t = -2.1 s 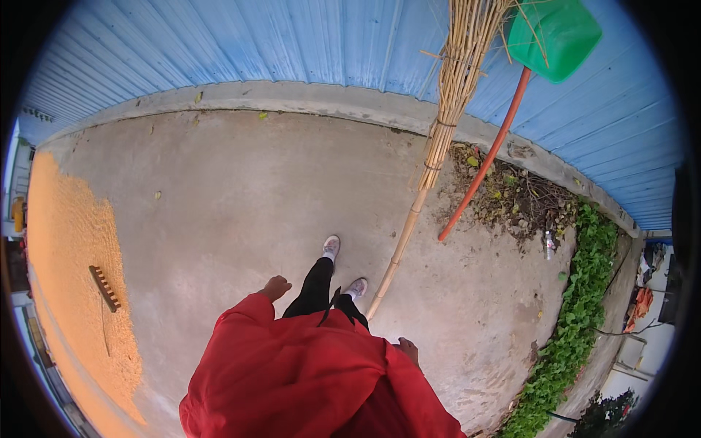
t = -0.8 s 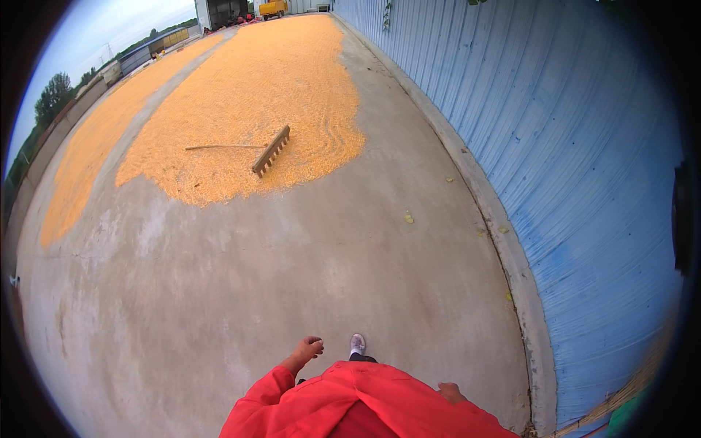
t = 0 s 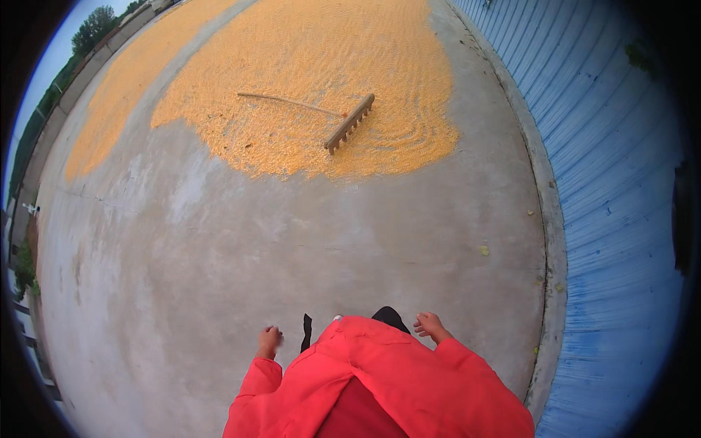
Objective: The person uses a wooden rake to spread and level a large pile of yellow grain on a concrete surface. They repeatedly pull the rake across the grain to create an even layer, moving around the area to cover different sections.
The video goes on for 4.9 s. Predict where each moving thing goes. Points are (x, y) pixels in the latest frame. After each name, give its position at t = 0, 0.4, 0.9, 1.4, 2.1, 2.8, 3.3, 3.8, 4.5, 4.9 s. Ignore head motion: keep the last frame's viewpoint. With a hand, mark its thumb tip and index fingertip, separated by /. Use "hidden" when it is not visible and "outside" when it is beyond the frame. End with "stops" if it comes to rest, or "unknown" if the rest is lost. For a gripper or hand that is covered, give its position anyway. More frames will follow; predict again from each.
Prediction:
wooden rake: (305, 105) (305, 105) (305, 105) (305, 105) (305, 105) (303, 107) (288, 109) (306, 104) (292, 66) (279, 47)
left hand: (276, 327)/(277, 327) (295, 237)/(297, 240) (272, 208)/(272, 213) (274, 140)/(275, 146) (276, 127)/(275, 126) (268, 116)/(269, 114) (273, 104)/(268, 102) (262, 99)/(257, 100) (246, 56)/(245, 52) (266, 47)/(266, 47)
right hand: (418, 315)/(416, 319) (418, 262)/(418, 269) (348, 149)/(349, 155) (347, 141)/(349, 147) (327, 104)/(334, 107) (317, 115)/(322, 111) (312, 112)/(312, 111) (315, 107)/(314, 106) (280, 49)/(282, 47) (220, 27)/(222, 20)

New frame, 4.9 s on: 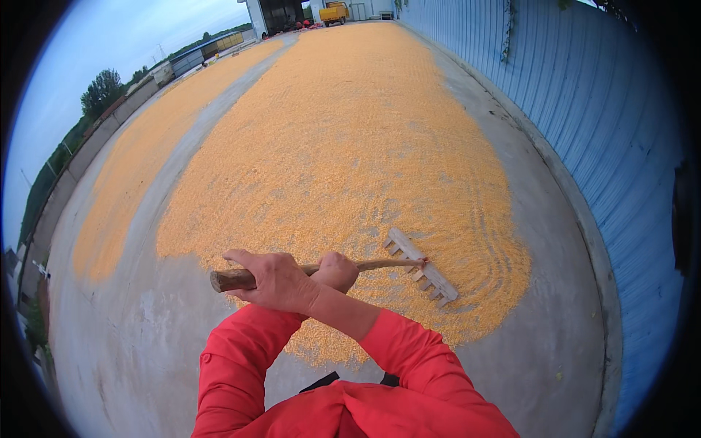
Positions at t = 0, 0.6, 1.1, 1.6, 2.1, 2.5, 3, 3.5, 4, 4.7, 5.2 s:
wooden rake: (364, 266) (405, 410) (458, 383) (490, 350) (507, 330) (547, 311) (582, 275) (580, 254) (534, 241) (467, 209) (385, 201)
left hand: (343, 277)/(340, 272) (404, 355)/(415, 362) (480, 386)/(479, 387) (498, 373)/(495, 377) (508, 356)/(505, 359) (559, 351)/(557, 356) (608, 315)/(606, 323) (611, 274)/(609, 280) (566, 243)/(566, 246) (511, 201)/(512, 204) (437, 189)/(441, 193)
right hand: (239, 292)/(234, 261) outside outside outside (587, 409)/(590, 404) (620, 388)/(622, 384) unknown

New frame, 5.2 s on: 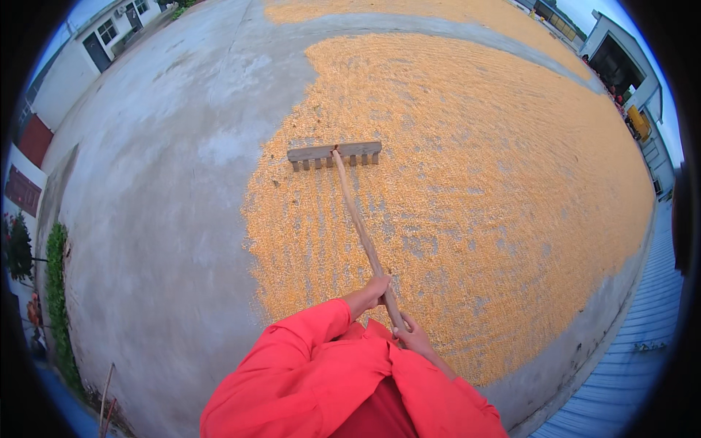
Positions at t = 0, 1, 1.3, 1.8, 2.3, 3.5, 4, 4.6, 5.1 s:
wooden rake: (354, 211) (354, 63) (354, 44) (360, 24) (358, 14) (397, 10) (418, 14) (443, 18) (462, 23)
left hand: (391, 276)/(390, 282) (378, 98)/(377, 103) (371, 73)/(371, 76) (370, 45)/(370, 48) (360, 32)/(360, 35) (390, 24)/(388, 25) (411, 25)/(409, 26) (434, 26)/(433, 27) (452, 29)/(451, 30)
right hand: (396, 332)/(402, 315) (378, 99)/(382, 100) (369, 67)/(374, 70) (369, 37)/(373, 39) (359, 24)/(363, 26) (380, 10)/(382, 16) (401, 9)/(404, 16) (427, 14)/(430, 20) (446, 17)/(448, 22)

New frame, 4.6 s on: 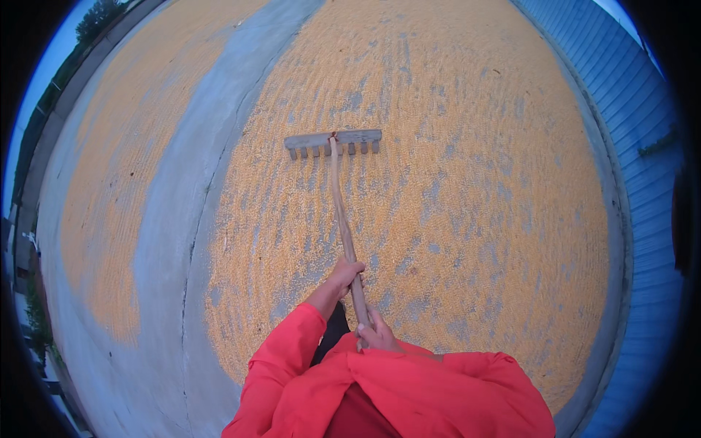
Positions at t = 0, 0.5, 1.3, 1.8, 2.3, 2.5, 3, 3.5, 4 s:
wooden rake: (338, 203) (336, 109) (342, 29) (354, 2) outside outside outside outside outside
left hand: (365, 265)/(357, 261) (349, 162)/(346, 161) (348, 56)/(348, 58) (355, 21)/(355, 24) (296, 41)/(296, 45) (310, 14)/(311, 17) outside outside outside
right hand: (361, 327)/(368, 305) (335, 186)/(344, 179) (341, 55)/(346, 58) (357, 17)/(361, 21) outside/(364, 2) outside outside outside outside

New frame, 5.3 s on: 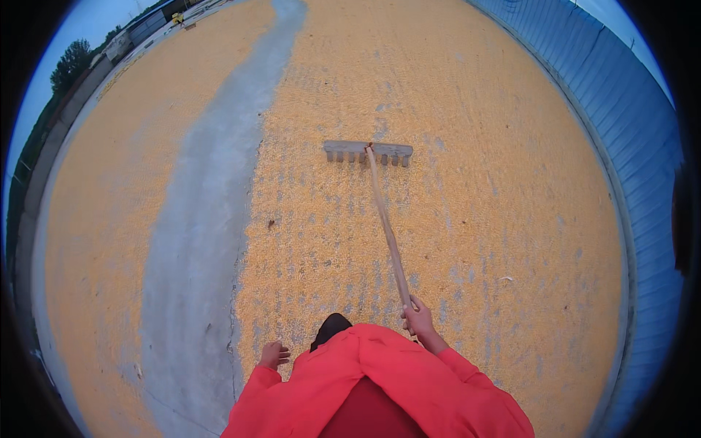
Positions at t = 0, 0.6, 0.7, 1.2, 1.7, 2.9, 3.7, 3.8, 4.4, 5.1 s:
wooden rake: (383, 212) (361, 106) (362, 94) (356, 54) (347, 28) (338, 1) outside outside outside outside
left hand: (278, 347)/(281, 346) (301, 151)/(302, 154) (316, 136)/(317, 140) (275, 143)/(277, 149) (307, 52)/(308, 56) (318, 10)/(318, 14) outside outside outside outside
right hand: (405, 310)/(410, 298) (384, 169)/(388, 168) (384, 150)/(388, 150) (373, 85)/(377, 88) (357, 48)/(362, 51) (344, 8)/(347, 11) outside outside outside outside

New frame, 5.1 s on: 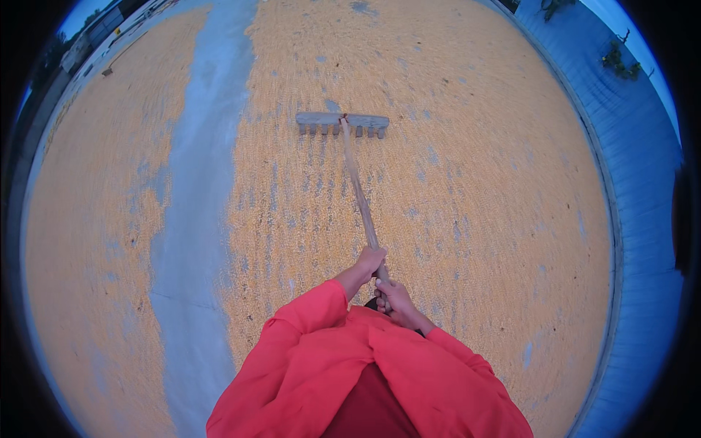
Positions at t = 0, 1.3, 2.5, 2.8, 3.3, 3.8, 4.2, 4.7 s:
wooden rake: (357, 184) (344, 29) outside outside outside outside outside outside
left hand: (386, 249)/(383, 256) (288, 66)/(290, 70) (280, 13)/(281, 16) outside outside outside outside outside
right hand: (378, 283)/(379, 285) (375, 59)/(379, 62) outside/(342, 1) outside outside outside outside outside

